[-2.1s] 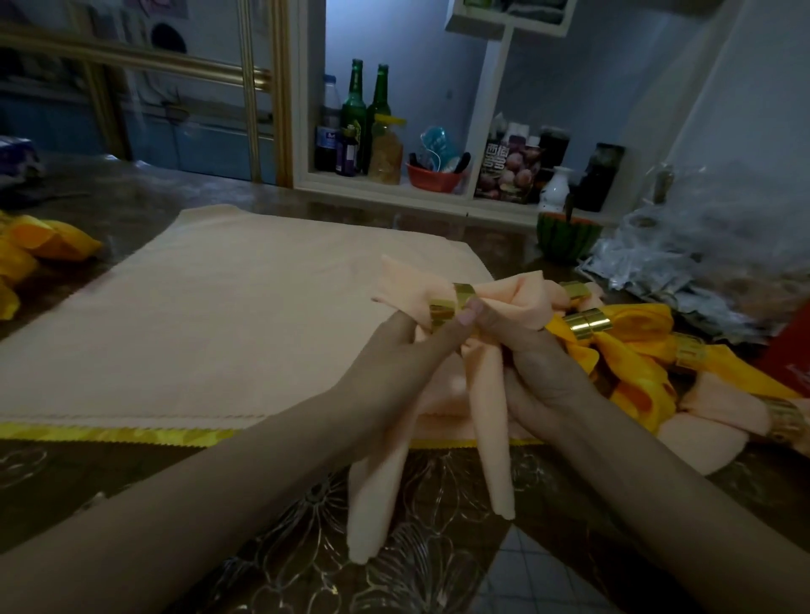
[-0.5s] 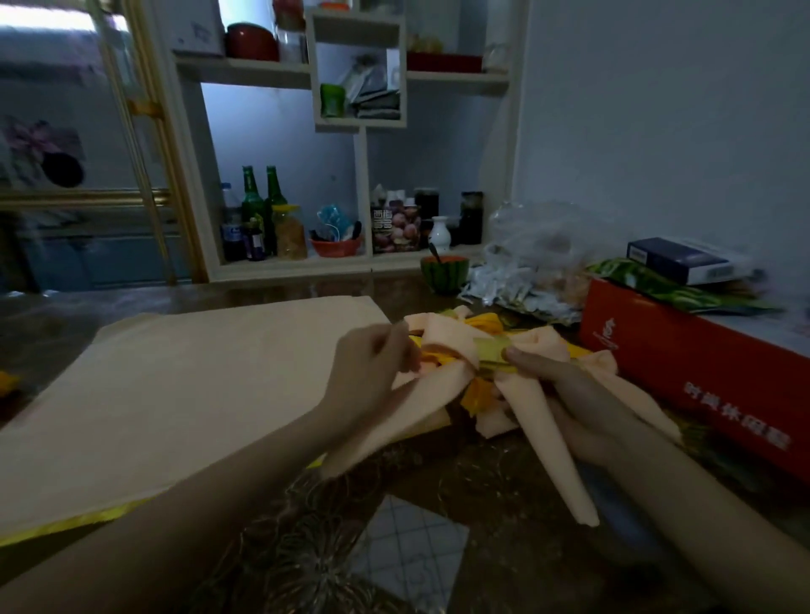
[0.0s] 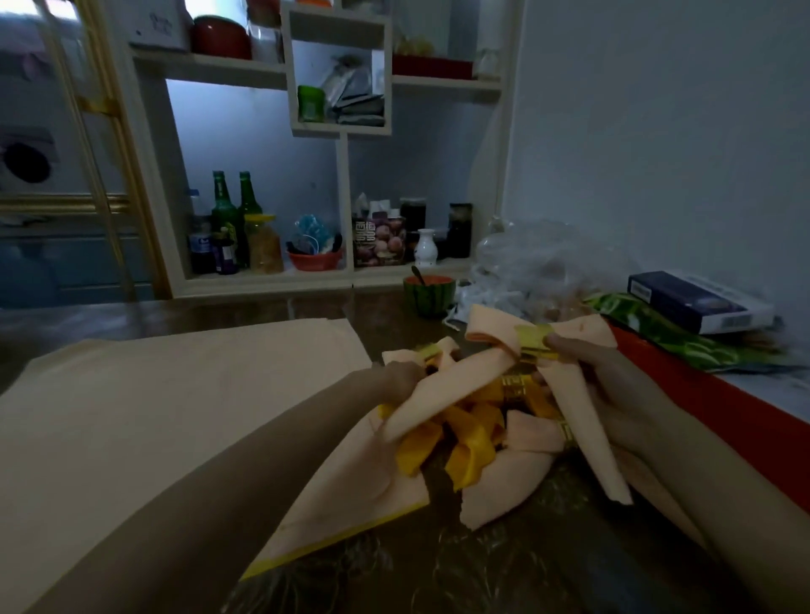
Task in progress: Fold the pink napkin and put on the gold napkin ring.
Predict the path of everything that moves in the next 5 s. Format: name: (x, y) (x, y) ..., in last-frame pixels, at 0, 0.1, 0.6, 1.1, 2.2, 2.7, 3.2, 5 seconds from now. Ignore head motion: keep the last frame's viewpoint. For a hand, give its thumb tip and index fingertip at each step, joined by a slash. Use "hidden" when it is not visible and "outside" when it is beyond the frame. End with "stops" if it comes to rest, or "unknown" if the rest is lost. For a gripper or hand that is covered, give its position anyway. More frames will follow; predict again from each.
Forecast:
pink napkin bow with gold ring: (533, 342) (519, 319) (469, 275) (428, 295) (427, 333) stops
yellow napkin bow with gold ring: (440, 428) (433, 409) (407, 338) (401, 320) (415, 320) stops
pink cloth napkin: (158, 418) (158, 418) (158, 418) (158, 418) (158, 418) (158, 418) (158, 418) (231, 467)
right hand: (537, 338)/(529, 346) (525, 314)/(515, 324) (472, 274)/(466, 283) (430, 296)/(431, 302) (439, 379)/(441, 376) (517, 401)/(507, 365) (381, 432)/(367, 413) (253, 420)/(250, 374)

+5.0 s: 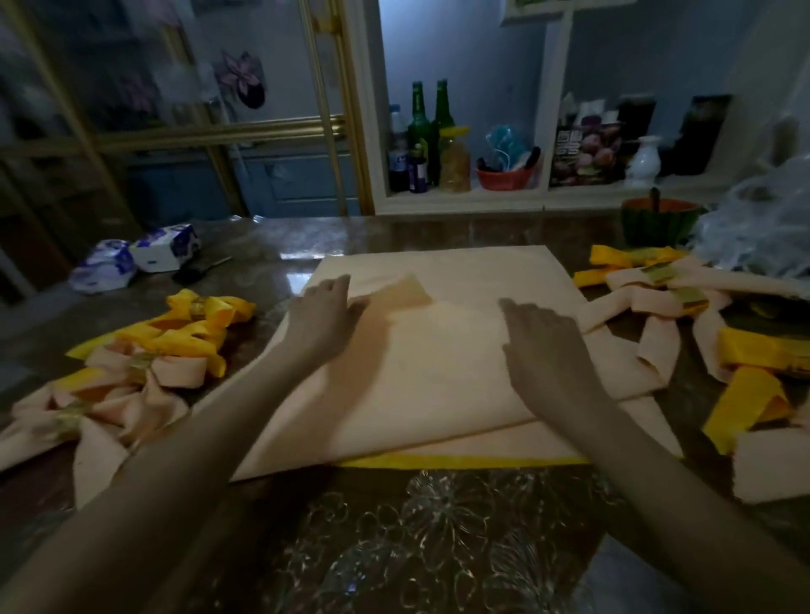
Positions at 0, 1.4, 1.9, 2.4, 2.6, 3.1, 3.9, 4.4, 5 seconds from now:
pink cloth napkin: (424, 367) (381, 350) (369, 367) (403, 410) (392, 405) (382, 396) (372, 402) (358, 413) (351, 405)
left hand: (363, 300)/(345, 293) (221, 382)/(240, 341) (185, 446)/(218, 417) (334, 388)/(336, 359) (379, 366)/(367, 352) (351, 328)/(332, 321) (336, 318)/(334, 309) (342, 329)/(337, 320) (327, 326)/(335, 324)
right hand: (497, 342)/(492, 300) (418, 380)/(398, 353) (505, 364)/(474, 338) (456, 416)/(467, 373) (405, 394)/(413, 357) (393, 358)/(407, 336) (404, 377)/(415, 345) (401, 397)/(414, 362) (383, 378)/(397, 347)

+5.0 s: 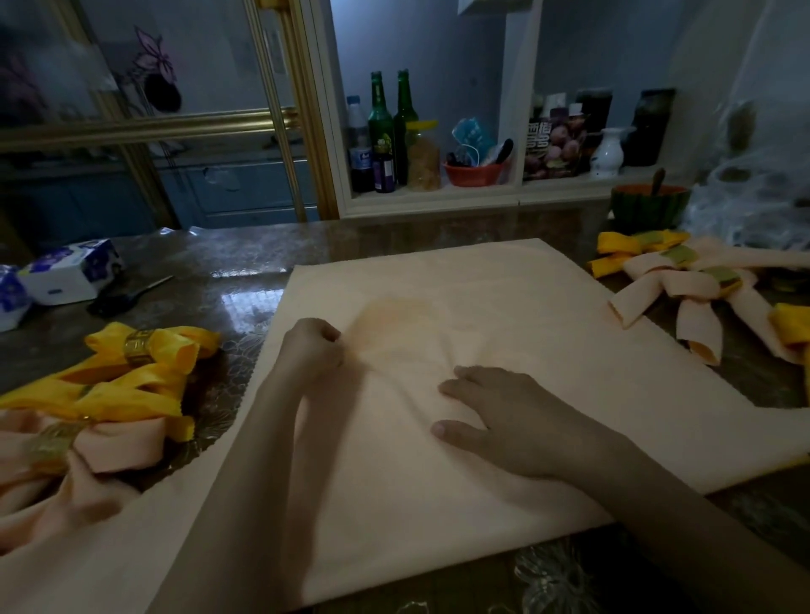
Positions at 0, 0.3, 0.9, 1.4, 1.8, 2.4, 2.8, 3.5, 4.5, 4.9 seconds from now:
pink cloth napkin: (405, 462) (416, 459) (437, 454) (440, 442) (451, 436) (469, 448) (469, 448) (469, 448) (388, 433) (405, 430)
left hand: (331, 355)/(344, 351) (360, 309)/(374, 305) (389, 317)/(374, 316) (397, 304)/(369, 304) (401, 298)/(384, 289) (390, 292)/(385, 277) (473, 433)/(448, 391) (466, 442)/(437, 389) (386, 320)/(373, 313) (373, 311)/(385, 309)
right hand: (434, 416)/(435, 371) (478, 364)/(481, 327) (504, 361)/(499, 325) (457, 384)/(459, 343) (456, 381)/(458, 343) (456, 388)/(457, 347) (458, 382)/(455, 341) (608, 395)/(607, 355) (416, 353)/(410, 327) (451, 319)/(441, 319)

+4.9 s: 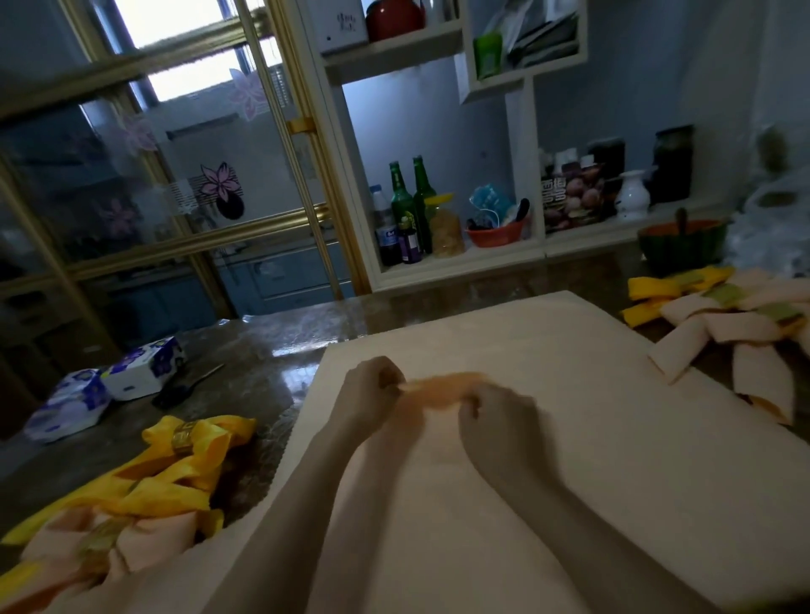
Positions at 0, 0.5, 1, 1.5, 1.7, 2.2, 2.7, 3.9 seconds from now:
pink cloth napkin: (424, 519) (443, 534) (462, 537) (469, 533) (463, 540) (464, 536) (467, 536) (463, 528)
left hand: (392, 386)/(403, 383) (414, 416)/(412, 399) (415, 392)/(424, 391) (427, 398)/(424, 399) (433, 400)/(424, 381) (417, 397)/(420, 392) (419, 399)/(427, 383) (419, 404)/(414, 399)
right hand: (466, 390)/(457, 390) (500, 386)/(492, 400) (498, 393)/(492, 402) (448, 396)/(433, 379) (448, 388)/(439, 389) (456, 384)/(440, 384) (452, 382)/(451, 388) (455, 403)/(448, 405)

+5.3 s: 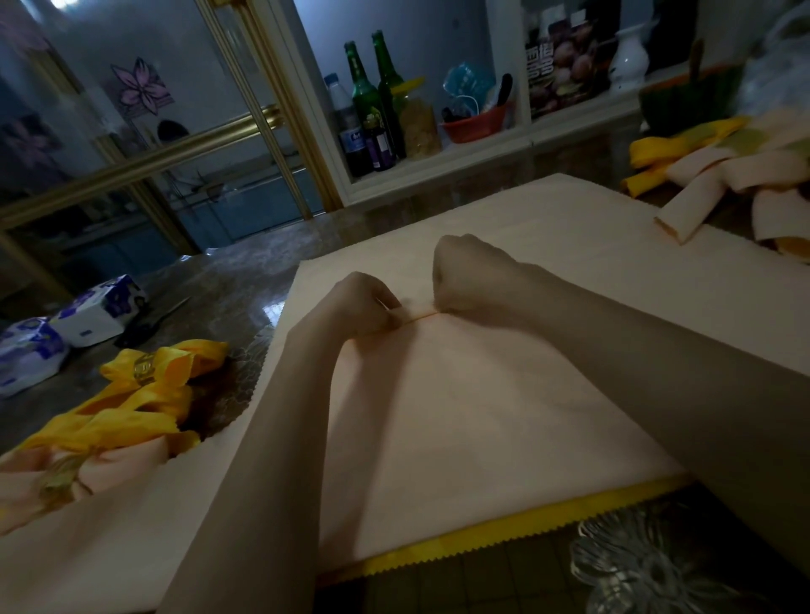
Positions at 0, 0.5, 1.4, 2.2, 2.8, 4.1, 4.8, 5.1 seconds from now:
pink cloth napkin: (449, 418) (449, 398) (452, 381) (446, 385) (455, 384) (435, 380) (453, 389) (456, 398)
left hand: (397, 317)/(400, 305) (404, 299)/(397, 298) (407, 300)/(406, 295) (401, 310)/(394, 307) (411, 300)/(387, 311) (361, 334)/(346, 343) (343, 341)/(350, 327) (344, 358)/(340, 363)
right hand: (445, 287)/(440, 289) (457, 298)/(445, 298) (448, 294)/(436, 289) (447, 294)/(433, 293) (424, 306)/(432, 303) (478, 313)/(487, 306) (527, 310)/(513, 311) (528, 312)/(532, 328)

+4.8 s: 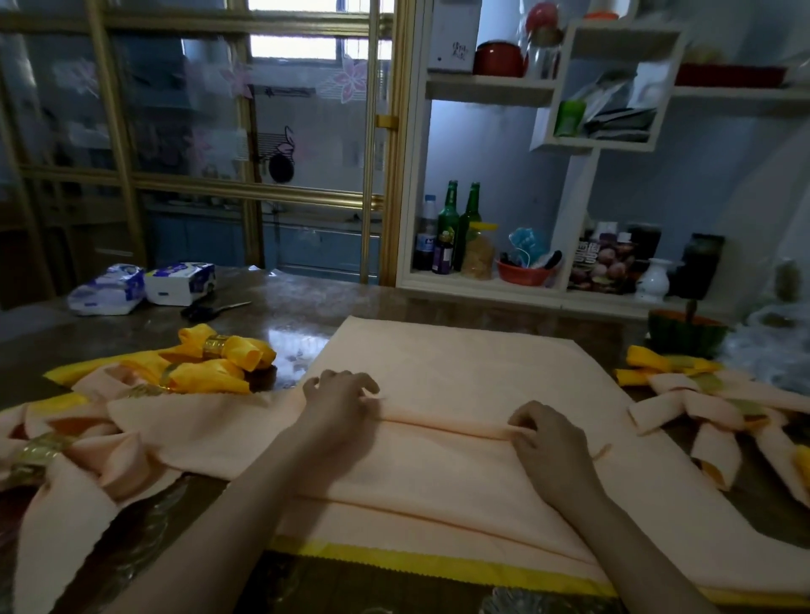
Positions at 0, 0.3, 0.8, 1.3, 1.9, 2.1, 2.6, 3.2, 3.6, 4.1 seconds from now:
pink cloth napkin: (437, 466) (437, 473) (424, 472) (436, 469) (449, 468) (449, 464) (452, 476) (461, 474) (466, 489) (469, 493)
left hand: (372, 392)/(380, 384) (369, 404)/(361, 407) (403, 416)/(406, 399) (384, 412)/(386, 409) (406, 425)/(397, 421) (403, 423)/(408, 410) (401, 441)/(404, 438) (416, 439)/(433, 433) (437, 460)/(441, 458) (442, 483)/(446, 463)
right hand: (513, 431)/(503, 426) (514, 432)/(512, 445) (447, 447)/(450, 405) (500, 432)/(493, 429) (504, 438)/(510, 445) (508, 436)/(497, 425) (518, 461)/(505, 468) (514, 463)/(497, 453) (516, 493)/(500, 484) (511, 493)/(502, 471)

